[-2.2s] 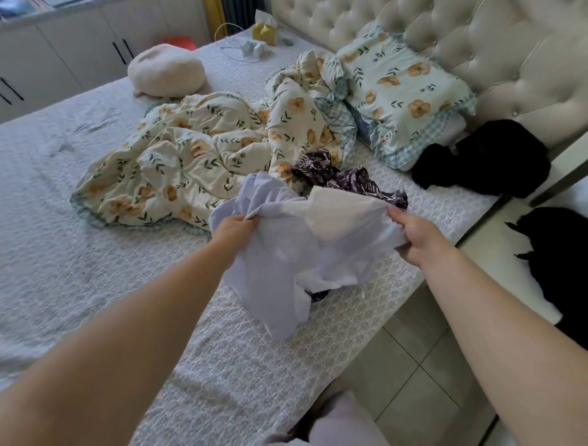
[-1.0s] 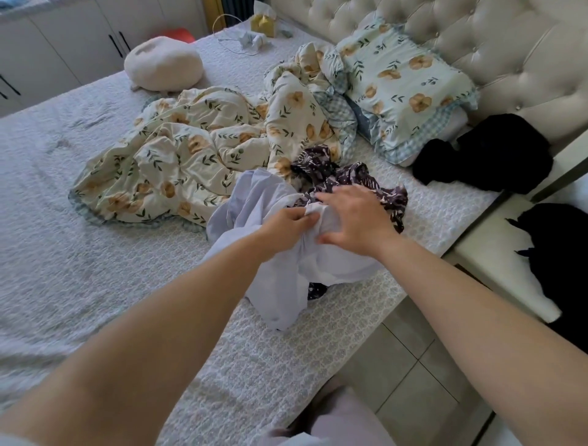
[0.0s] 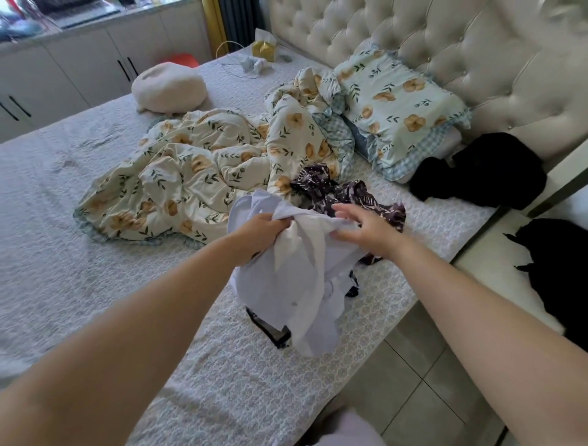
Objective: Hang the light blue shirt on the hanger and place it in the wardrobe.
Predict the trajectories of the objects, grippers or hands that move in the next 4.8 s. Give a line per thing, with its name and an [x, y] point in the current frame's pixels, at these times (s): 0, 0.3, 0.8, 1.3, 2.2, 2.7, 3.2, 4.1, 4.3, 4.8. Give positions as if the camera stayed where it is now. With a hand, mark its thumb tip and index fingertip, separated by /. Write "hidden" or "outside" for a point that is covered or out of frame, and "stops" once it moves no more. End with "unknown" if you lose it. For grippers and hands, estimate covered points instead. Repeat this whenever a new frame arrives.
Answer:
light blue shirt: [294, 267] [279, 271] [299, 261] [314, 267] [317, 257] [318, 259] [307, 258] [308, 259] [307, 258] [299, 271]
left hand: [291, 216]/[297, 227] [278, 209]/[278, 217] [307, 263]/[273, 217] [307, 231]/[298, 242] [307, 247]/[300, 241] [280, 172]/[294, 172] [213, 176]/[218, 169] [260, 190]/[257, 212] [254, 220]/[252, 218] [296, 254]/[287, 263]
right hand: [325, 236]/[328, 208] [315, 236]/[323, 247] [306, 210]/[307, 224] [394, 203]/[403, 214] [339, 163]/[331, 177] [361, 217]/[370, 190] [392, 241]/[409, 238] [373, 245]/[385, 238] [366, 228]/[372, 224] [389, 188]/[390, 184]

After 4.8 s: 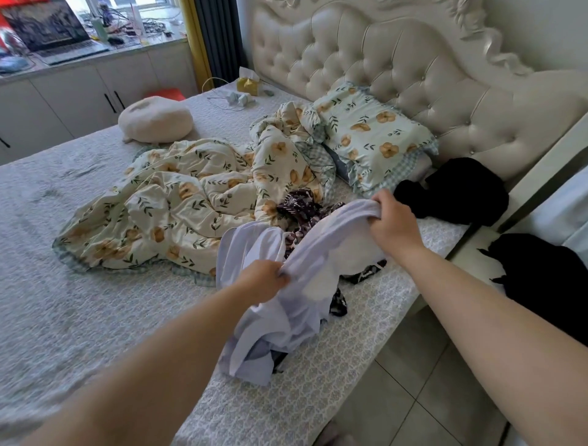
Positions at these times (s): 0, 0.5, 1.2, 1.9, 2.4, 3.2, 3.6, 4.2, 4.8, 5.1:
light blue shirt: [289, 290] [272, 305] [269, 305] [299, 293] [299, 305] [335, 290] [330, 299] [330, 293] [334, 292] [342, 302]
left hand: [286, 274]/[277, 283] [296, 298]/[286, 285] [279, 305]/[274, 306] [267, 285]/[271, 293] [289, 238]/[282, 231] [328, 264]/[333, 264] [314, 257]/[319, 264] [315, 276]/[280, 262] [285, 214]/[284, 202] [333, 281]/[338, 260]
right hand: [369, 208]/[370, 205] [289, 299]/[289, 299] [272, 311]/[274, 307] [361, 222]/[353, 227] [319, 282]/[337, 280] [385, 231]/[384, 246] [378, 234]/[374, 224] [354, 226]/[388, 235] [386, 256]/[425, 260] [385, 259]/[422, 265]

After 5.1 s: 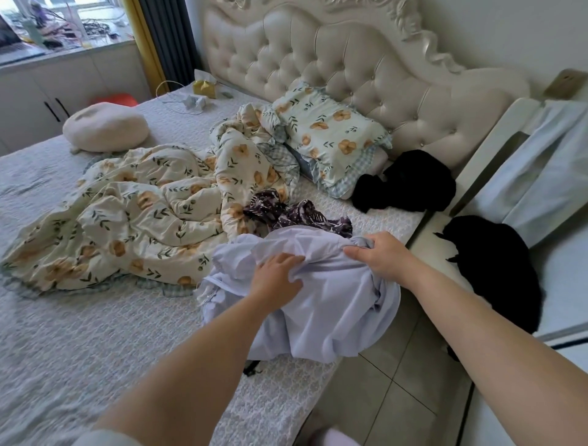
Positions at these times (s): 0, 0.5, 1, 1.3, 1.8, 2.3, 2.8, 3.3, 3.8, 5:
light blue shirt: [308, 294] [312, 299] [292, 290] [290, 283] [278, 226] [277, 266] [307, 327] outside outside hidden
left hand: [299, 276]/[303, 256] [279, 246]/[283, 252] [288, 189]/[284, 196] [271, 232]/[265, 251] [241, 87]/[248, 116] [240, 124]/[255, 115] [284, 134]/[302, 133] outside unknown
right hand: [343, 249]/[374, 251] [365, 245]/[385, 255] [314, 203]/[317, 213] [323, 170]/[316, 174] outside [297, 128]/[304, 150] [402, 129]/[373, 147] outside outside unknown

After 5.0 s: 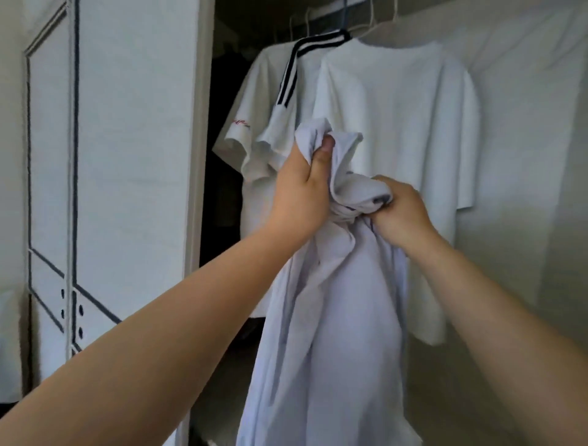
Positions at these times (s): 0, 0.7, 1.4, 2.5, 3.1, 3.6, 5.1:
light blue shirt: [331, 313] [445, 194] [441, 151] [433, 180] [416, 294] [416, 332] [412, 341]
pink wire hanger: hidden [520, 6] [506, 13] [505, 58] [489, 226] [480, 265] [464, 317]
left hand: [322, 136]/[335, 152] [459, 64]/[456, 58] [445, 52]/[443, 55] [449, 93]/[451, 91] [444, 214]/[443, 227] [418, 236]/[412, 242] [393, 230]/[397, 237]
right hand: [363, 206]/[366, 205] [479, 130]/[475, 131] [502, 11]/[496, 2] [549, 64]/[558, 63] [522, 197]/[506, 203] [512, 259]/[499, 268] [486, 298]/[481, 310]

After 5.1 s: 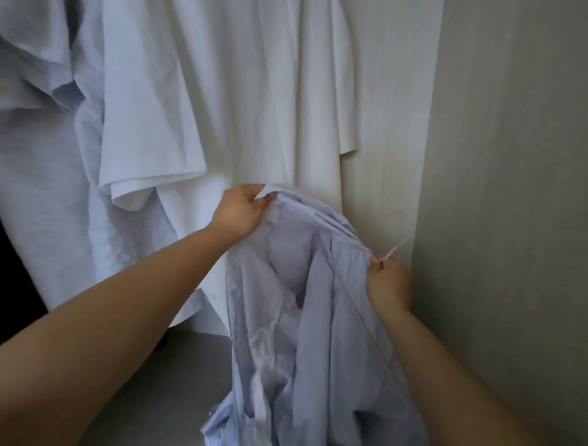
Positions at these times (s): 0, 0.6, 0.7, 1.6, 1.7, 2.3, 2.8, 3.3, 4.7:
light blue shirt: [308, 326] [319, 333] [322, 336] [322, 339] [320, 334] [292, 328] [285, 334] [282, 344] [268, 353]
pink wire hanger: [360, 285] [361, 284] [363, 283] [349, 263] [334, 244] [285, 213] [273, 215] [252, 246] [250, 288]
left hand: [271, 189]/[277, 198] [318, 326]/[325, 301] [334, 291]/[318, 286] [344, 223]/[322, 239] [321, 210]/[300, 228] [258, 182]/[256, 211] [248, 182]/[237, 214] [235, 209]/[222, 231] [242, 260]/[230, 276]
right hand: [378, 255]/[373, 268] [373, 231]/[382, 261] [372, 233]/[380, 259] [356, 217]/[353, 234] [373, 223]/[376, 226] [342, 328]/[347, 330] [340, 298]/[351, 289] [375, 272]/[370, 283] [375, 235]/[374, 234]

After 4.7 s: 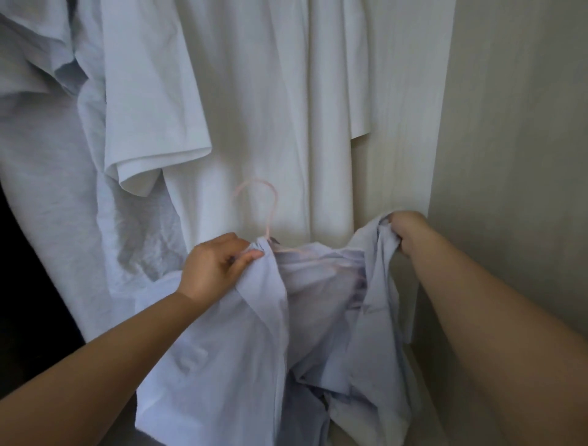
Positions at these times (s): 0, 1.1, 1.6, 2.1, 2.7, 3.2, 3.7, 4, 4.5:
light blue shirt: [285, 340] [323, 309] [340, 279] [341, 264] [339, 251] [348, 259] [338, 244] [344, 235] [406, 180]
pink wire hanger: [266, 276] [324, 228] [372, 188] [362, 166] [357, 174] [362, 160] [359, 152] [371, 135] [390, 83]
left hand: [258, 248]/[245, 264] [284, 185]/[283, 213] [276, 170]/[273, 189] [310, 135]/[298, 155] [309, 144]/[301, 157] [313, 128]/[319, 141] [278, 75]/[278, 106] [328, 88]/[328, 74] [352, 48]/[363, 65]
right hand: [388, 220]/[386, 220] [328, 190]/[339, 204] [398, 158]/[393, 168] [371, 124]/[367, 136] [419, 94]/[422, 120] [369, 114]/[372, 131] [364, 102]/[360, 114] [392, 75]/[394, 86] [432, 60]/[453, 72]

